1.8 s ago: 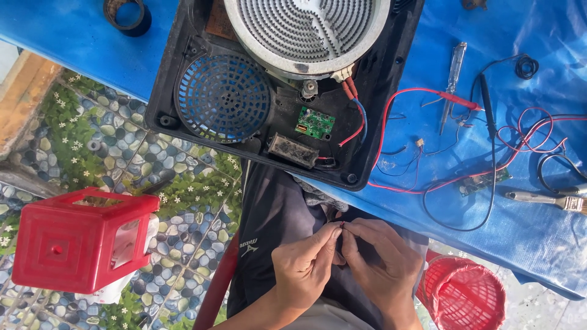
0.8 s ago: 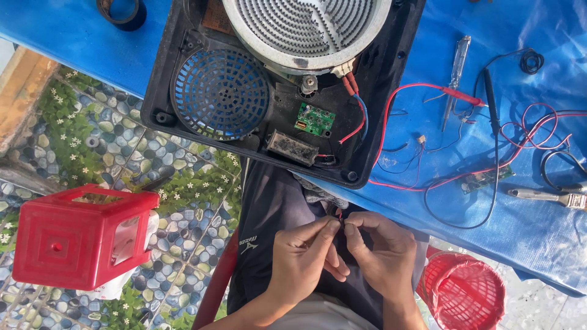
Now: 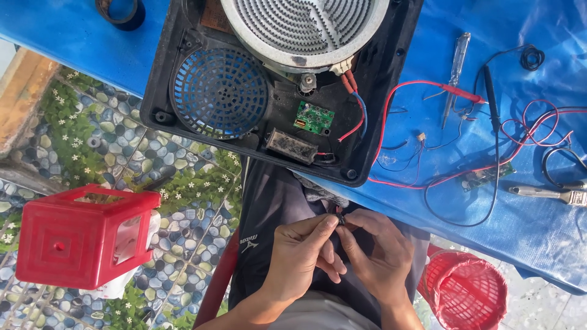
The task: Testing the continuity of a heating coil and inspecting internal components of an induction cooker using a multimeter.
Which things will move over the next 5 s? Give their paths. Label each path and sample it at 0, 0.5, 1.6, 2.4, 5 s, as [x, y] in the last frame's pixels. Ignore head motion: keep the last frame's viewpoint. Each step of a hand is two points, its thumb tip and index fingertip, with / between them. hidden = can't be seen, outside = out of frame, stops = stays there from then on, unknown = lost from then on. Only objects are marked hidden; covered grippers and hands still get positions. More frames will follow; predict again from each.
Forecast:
left hand: [332, 220]/[343, 229] [334, 228]/[342, 219] [337, 231]/[348, 222] [340, 226]/[345, 232] [57, 95]/[89, 95]

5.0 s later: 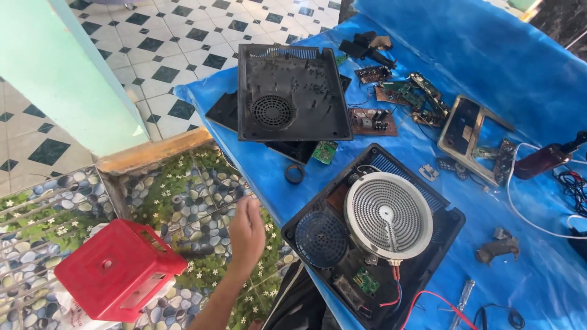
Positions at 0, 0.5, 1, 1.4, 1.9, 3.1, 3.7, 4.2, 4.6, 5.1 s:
roll of black electrical tape: [294, 173] [293, 174] [286, 233] [341, 289] [365, 310] [401, 313] outside [365, 329] [368, 327] [361, 323]
left hand: [255, 204]/[262, 208] [300, 182]/[295, 183] [271, 225]/[285, 230] [336, 280]/[341, 294] [368, 288]/[347, 324] [381, 317]/[392, 311] [355, 293]/[368, 325] [359, 293]/[364, 327] [361, 288]/[365, 325] [352, 289]/[357, 323]

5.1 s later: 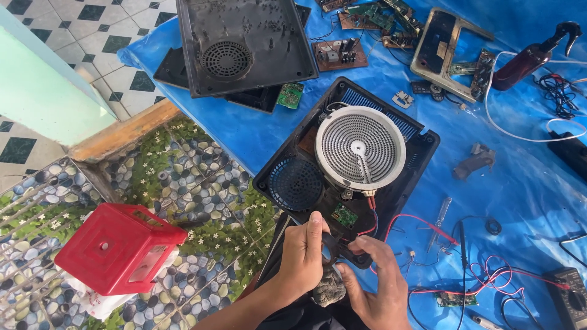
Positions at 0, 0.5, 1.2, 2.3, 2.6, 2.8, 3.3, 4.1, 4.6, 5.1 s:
roll of black electrical tape: [330, 248] [329, 250] [339, 255] [378, 248] [371, 246] [370, 250] [354, 271] [348, 251] [372, 263] [370, 278]
left hand: [316, 219]/[328, 249] [317, 222]/[326, 246] [330, 217]/[337, 250] [358, 253]/[344, 257] [386, 273]/[367, 243] [384, 266]/[371, 252] [368, 261]/[343, 280] [345, 250]/[340, 264] [372, 278]/[369, 265] [388, 298]/[365, 295]
right hand: [340, 268]/[354, 243] [338, 265]/[340, 259] [350, 273]/[349, 270] [400, 239]/[405, 234] [390, 242]/[400, 237] [387, 247]/[397, 239] [371, 267]/[380, 236] [358, 249]/[360, 252] [388, 258]/[387, 257] [388, 278]/[390, 274]

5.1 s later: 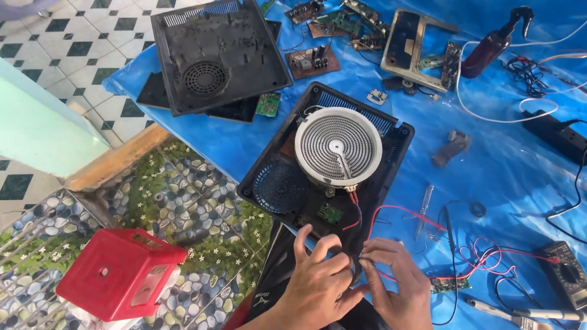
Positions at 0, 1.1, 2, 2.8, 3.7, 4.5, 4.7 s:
roll of black electrical tape: [349, 268] [267, 206] hidden [254, 129] stops
short strip of black tape: hidden [440, 214] [397, 232] [353, 221] [341, 216] [346, 213] [348, 212]
red heating coil lead wire: [353, 225] [353, 225] [353, 225] [353, 225] [338, 224] stops
small grey metal box component: [310, 225] [310, 225] [310, 225] [310, 225] [318, 230] [327, 231] [329, 226]
left hand: [367, 284]/[346, 284] [318, 210]/[293, 223] [259, 124]/[249, 150] [298, 208]/[310, 201] [317, 230]/[315, 207] [324, 225]/[313, 227] [325, 220]/[318, 223]
right hand: [363, 264]/[365, 260] [437, 216]/[439, 213] [395, 240]/[396, 230] [350, 228]/[347, 214] [339, 228]/[338, 211] [341, 224]/[343, 209] [341, 226]/[344, 211]

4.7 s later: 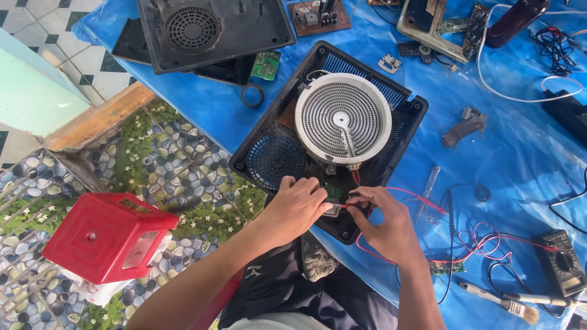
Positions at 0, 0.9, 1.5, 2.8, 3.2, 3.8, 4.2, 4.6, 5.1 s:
short strip of black tape: [355, 196] [354, 198] [358, 195] [358, 196] [354, 199] [353, 201] [353, 208] [343, 205] [341, 204]
left hand: [328, 203]/[319, 204] [321, 206]/[323, 199] [327, 208]/[333, 199] [342, 202]/[345, 203] [341, 200]/[343, 202] [339, 201]/[340, 205] stops

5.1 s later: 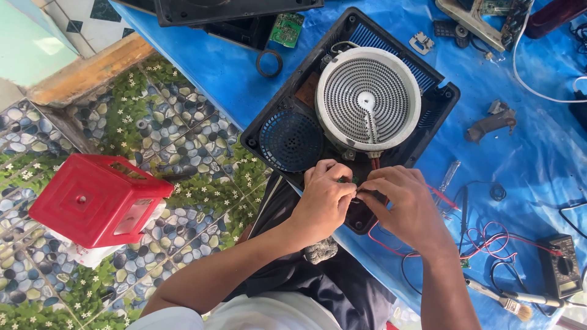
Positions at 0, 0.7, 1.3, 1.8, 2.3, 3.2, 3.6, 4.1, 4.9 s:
short strip of black tape: [358, 192] [356, 198] [358, 192] [356, 193] [347, 196] stops
left hand: [353, 189]/[354, 196] [354, 194]/[350, 203] [353, 192]/[355, 200] [353, 193]/[352, 191] [338, 197]/[338, 187] [339, 204]/[335, 196] [344, 197]/[341, 191] [342, 194]/[339, 192] [341, 194]/[336, 193]
right hand: [361, 198]/[362, 188] [363, 202]/[375, 160] [361, 196]/[359, 193] stops

